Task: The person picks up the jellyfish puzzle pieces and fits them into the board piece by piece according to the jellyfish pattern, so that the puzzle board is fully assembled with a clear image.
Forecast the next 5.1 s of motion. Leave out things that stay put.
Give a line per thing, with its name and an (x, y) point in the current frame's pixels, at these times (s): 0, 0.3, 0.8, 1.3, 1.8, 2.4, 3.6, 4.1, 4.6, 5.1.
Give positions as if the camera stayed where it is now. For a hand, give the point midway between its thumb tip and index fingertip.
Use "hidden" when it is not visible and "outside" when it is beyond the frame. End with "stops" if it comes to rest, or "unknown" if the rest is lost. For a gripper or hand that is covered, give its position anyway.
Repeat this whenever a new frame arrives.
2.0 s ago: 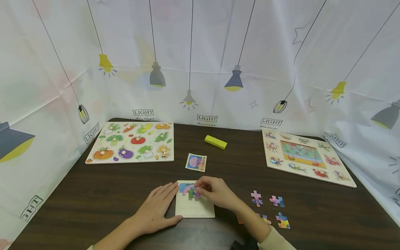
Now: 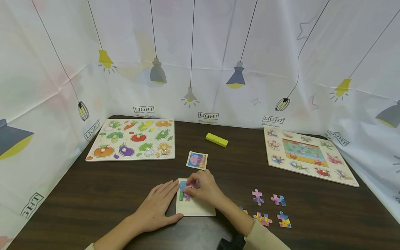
right hand: (193, 187) (192, 188) (193, 188) (191, 189) (191, 188) (193, 189) (209, 183) (239, 179) (257, 187) (261, 196)

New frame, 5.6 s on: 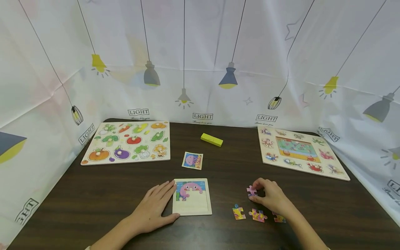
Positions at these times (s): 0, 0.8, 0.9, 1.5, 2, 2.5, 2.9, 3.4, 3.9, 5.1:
pink and purple jigsaw piece: (252, 192) (253, 191) (252, 193) (240, 189) (223, 187) (205, 191) (195, 193) (191, 195) stops
right hand: (256, 191) (255, 188) (255, 187) (244, 180) (227, 179) (210, 181) (201, 185) (198, 186) (197, 187) (203, 186)

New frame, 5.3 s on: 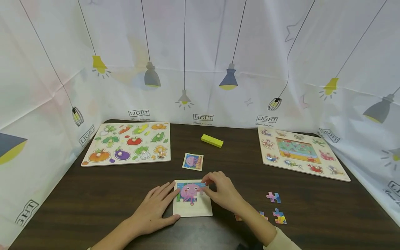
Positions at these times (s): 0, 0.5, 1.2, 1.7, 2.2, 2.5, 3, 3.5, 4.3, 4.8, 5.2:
pink and blue jigsaw piece: (274, 197) (274, 197) (274, 197) (274, 197) (273, 196) (271, 196) (267, 197) (255, 192) (226, 188) (209, 190) (200, 193)
right hand: (209, 185) (223, 179) (254, 178) (271, 190) (276, 194) (275, 196) (272, 194) (262, 190) (233, 184) (217, 187) (209, 190)

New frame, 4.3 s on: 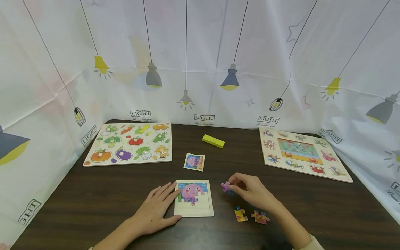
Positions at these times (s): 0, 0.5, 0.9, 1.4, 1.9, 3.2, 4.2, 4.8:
pink and blue jigsaw piece: (227, 188) (211, 191) (202, 193) (201, 194) (201, 195) (202, 196) stops
right hand: (234, 184) (218, 187) (211, 190) (208, 191) (208, 192) (207, 193) (217, 197) (236, 206)

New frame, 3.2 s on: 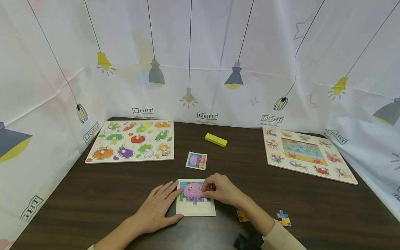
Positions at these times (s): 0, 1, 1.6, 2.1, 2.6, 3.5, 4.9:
yellow corner jigsaw piece with blue tab: (242, 217) (242, 217) (242, 217) (243, 216) (243, 217) (230, 214) (191, 203)
right hand: (209, 192) (220, 197) (238, 206) (247, 213) (247, 213) (236, 206) (197, 194)

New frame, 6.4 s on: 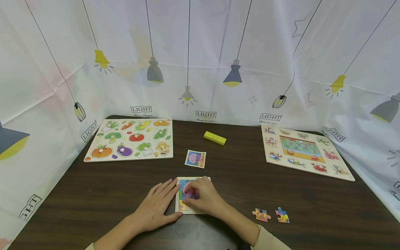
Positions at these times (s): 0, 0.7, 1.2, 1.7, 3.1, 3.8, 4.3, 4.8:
orange, yellow and pink jigsaw piece: (261, 215) (261, 215) (261, 215) (261, 215) (261, 214) (256, 213) (247, 208) (231, 204)
right hand: (192, 196) (192, 196) (197, 198) (211, 198) (261, 208) (258, 210) (249, 203) (233, 199)

